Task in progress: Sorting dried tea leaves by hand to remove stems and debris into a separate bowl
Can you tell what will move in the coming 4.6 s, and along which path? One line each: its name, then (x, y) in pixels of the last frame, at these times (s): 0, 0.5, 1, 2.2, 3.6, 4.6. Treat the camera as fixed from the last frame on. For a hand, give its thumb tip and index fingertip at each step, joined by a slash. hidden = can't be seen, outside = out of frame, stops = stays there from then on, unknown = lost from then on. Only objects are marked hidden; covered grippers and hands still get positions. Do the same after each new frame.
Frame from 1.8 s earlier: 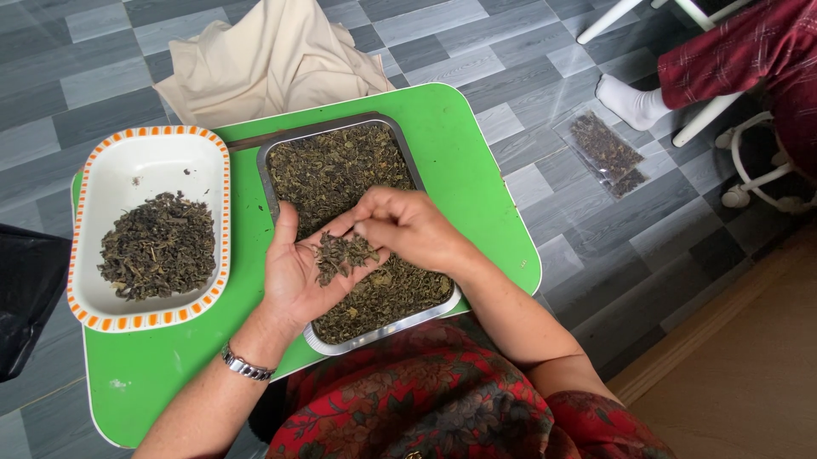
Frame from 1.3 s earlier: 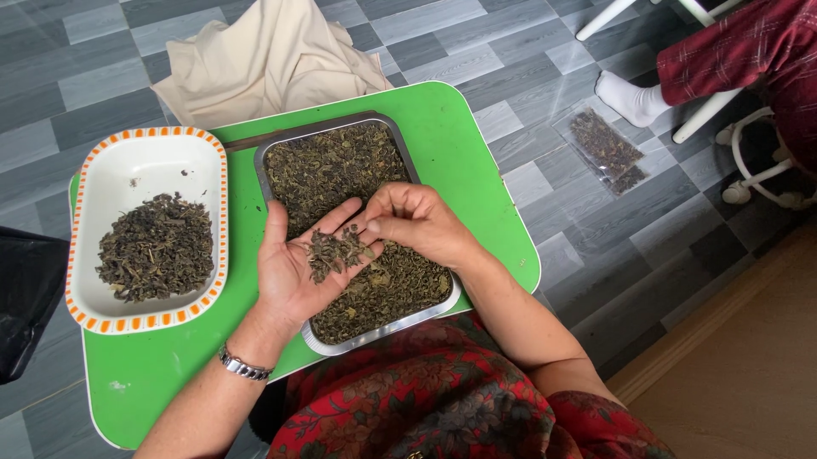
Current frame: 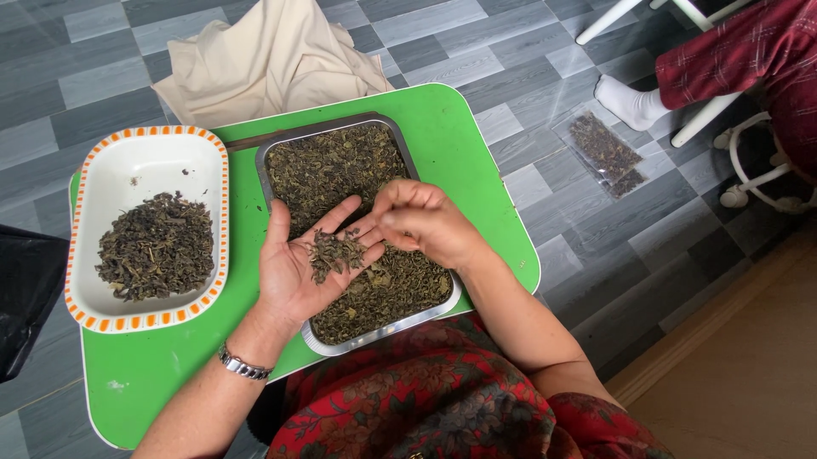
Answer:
handful of dried tea leaves: (334, 254) (333, 254) (334, 255) (334, 265) (332, 269) (319, 261)
left hand: (272, 204)/(354, 199) (269, 202)/(357, 199) (273, 204)/(359, 203) (277, 201)/(342, 230) (282, 210)/(328, 195) (258, 202)/(346, 200)
right hand: (385, 219)/(376, 215) (365, 237)/(355, 241) (364, 247)/(354, 243) (339, 238)/(330, 239) (168, 243)/(178, 244) (338, 260)/(334, 253)

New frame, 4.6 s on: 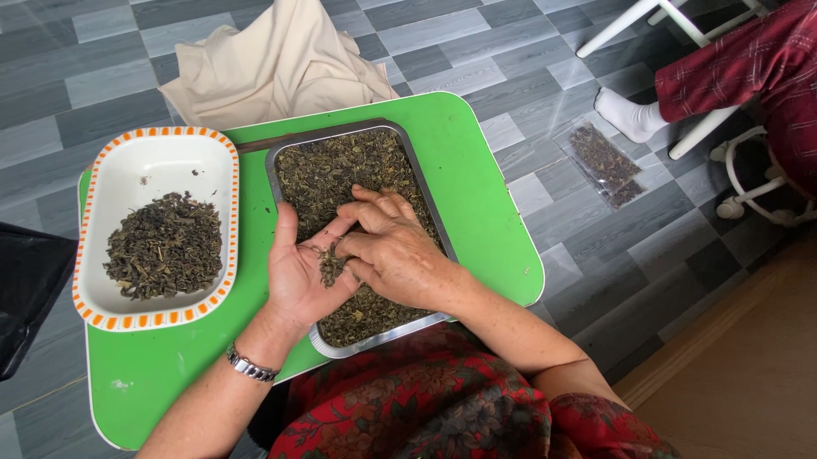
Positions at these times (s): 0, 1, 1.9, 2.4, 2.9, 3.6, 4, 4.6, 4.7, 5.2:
left hand: (273, 205)/(360, 205) (270, 202)/(357, 196) (274, 208)/(359, 200) (287, 209)/(338, 207) (281, 205)/(335, 211) (275, 208)/(362, 211) (277, 208)/(361, 223) (275, 207)/(365, 205) stops
right hand: (350, 263)/(347, 257) (371, 309)/(380, 303) (390, 238)/(380, 238) (261, 221)/(257, 226) (243, 218)/(229, 218) (353, 242)/(342, 242) (344, 255)/(340, 252) (387, 217)/(370, 221) (380, 231)/(370, 235) (371, 254)/(362, 245)

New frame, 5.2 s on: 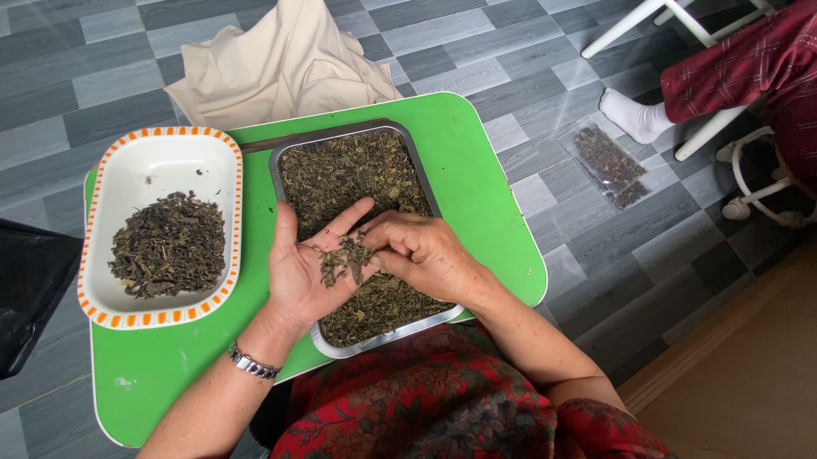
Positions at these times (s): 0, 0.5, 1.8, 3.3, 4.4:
left hand: (277, 205)/(369, 201) (284, 205)/(378, 206) (285, 205)/(376, 208) (282, 205)/(376, 207) (286, 206)/(344, 206)
right hand: (371, 254)/(362, 246) (359, 247)/(348, 249) (379, 244)/(369, 237) (362, 254)/(351, 263) (279, 136)/(247, 152)

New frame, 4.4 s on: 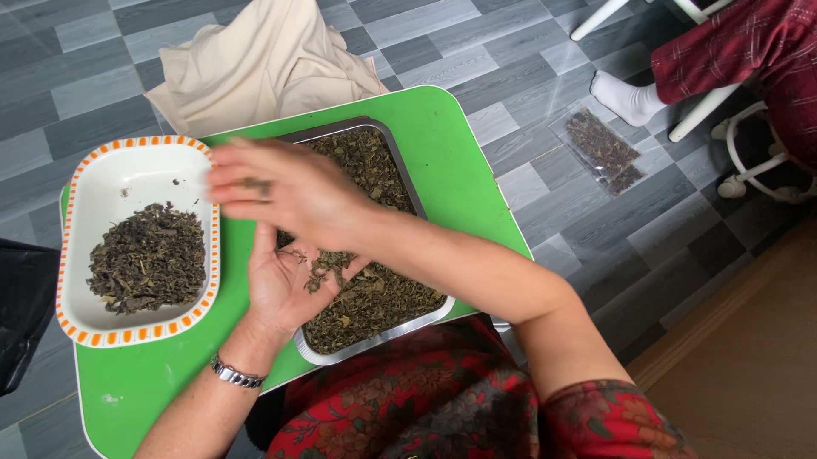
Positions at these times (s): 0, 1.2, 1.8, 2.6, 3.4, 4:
white bowl with orange-striped rim: (139, 240) (139, 240) (148, 238) (161, 278) (146, 284) (146, 284)
metal tray of dried tea leaves: (347, 238) (351, 238) (348, 243) (345, 252) (338, 255) (338, 255)
left hand: (262, 213)/(322, 210) (267, 219)/(311, 199) (73, 297)/(52, 268) (123, 366)/(79, 341) (327, 214)/(315, 199) (339, 224)/(321, 203)
right hand: (239, 145)/(210, 162) (385, 157)/(384, 128) (382, 162)/(379, 142) (382, 171)/(380, 152) (341, 191)/(339, 175) (353, 186)/(351, 180)

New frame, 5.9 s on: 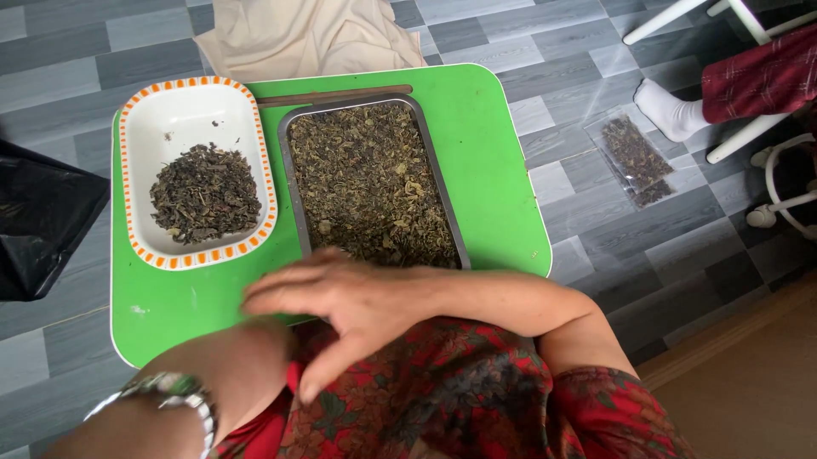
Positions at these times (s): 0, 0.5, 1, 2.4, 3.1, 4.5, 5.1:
left hand: outside (43, 142)/(46, 206) outside/(370, 31) (255, 300)/(247, 292) (260, 281)/(248, 290) (289, 286)/(275, 290) (320, 263)/(313, 265)
right hand: (314, 398)/(244, 308) (288, 347)/(220, 223) (290, 281)/(246, 208) (376, 173)/(372, 159) (398, 133)/(400, 124) (377, 163)/(382, 157) (380, 169)/(374, 167)

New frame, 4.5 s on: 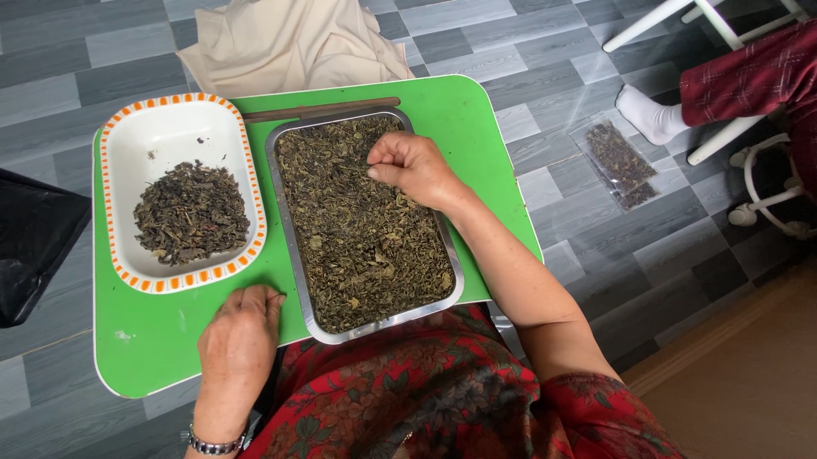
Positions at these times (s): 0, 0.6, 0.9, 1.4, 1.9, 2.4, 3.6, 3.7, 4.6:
left hand: (282, 301)/(268, 305) (314, 276)/(307, 279) (341, 231)/(339, 218) (357, 217)/(360, 202) (365, 223)/(360, 203) (368, 213)/(368, 206) (333, 183)/(339, 176) (330, 184)/(340, 172) (349, 191)/(339, 213)
right hand: (368, 173)/(373, 168) (371, 180)/(365, 177) (368, 187)/(361, 185) (374, 182)/(371, 175) (374, 202)/(372, 204) (386, 162)/(381, 159) (376, 173)/(375, 176) (381, 167)/(376, 166) (381, 202)/(382, 215)

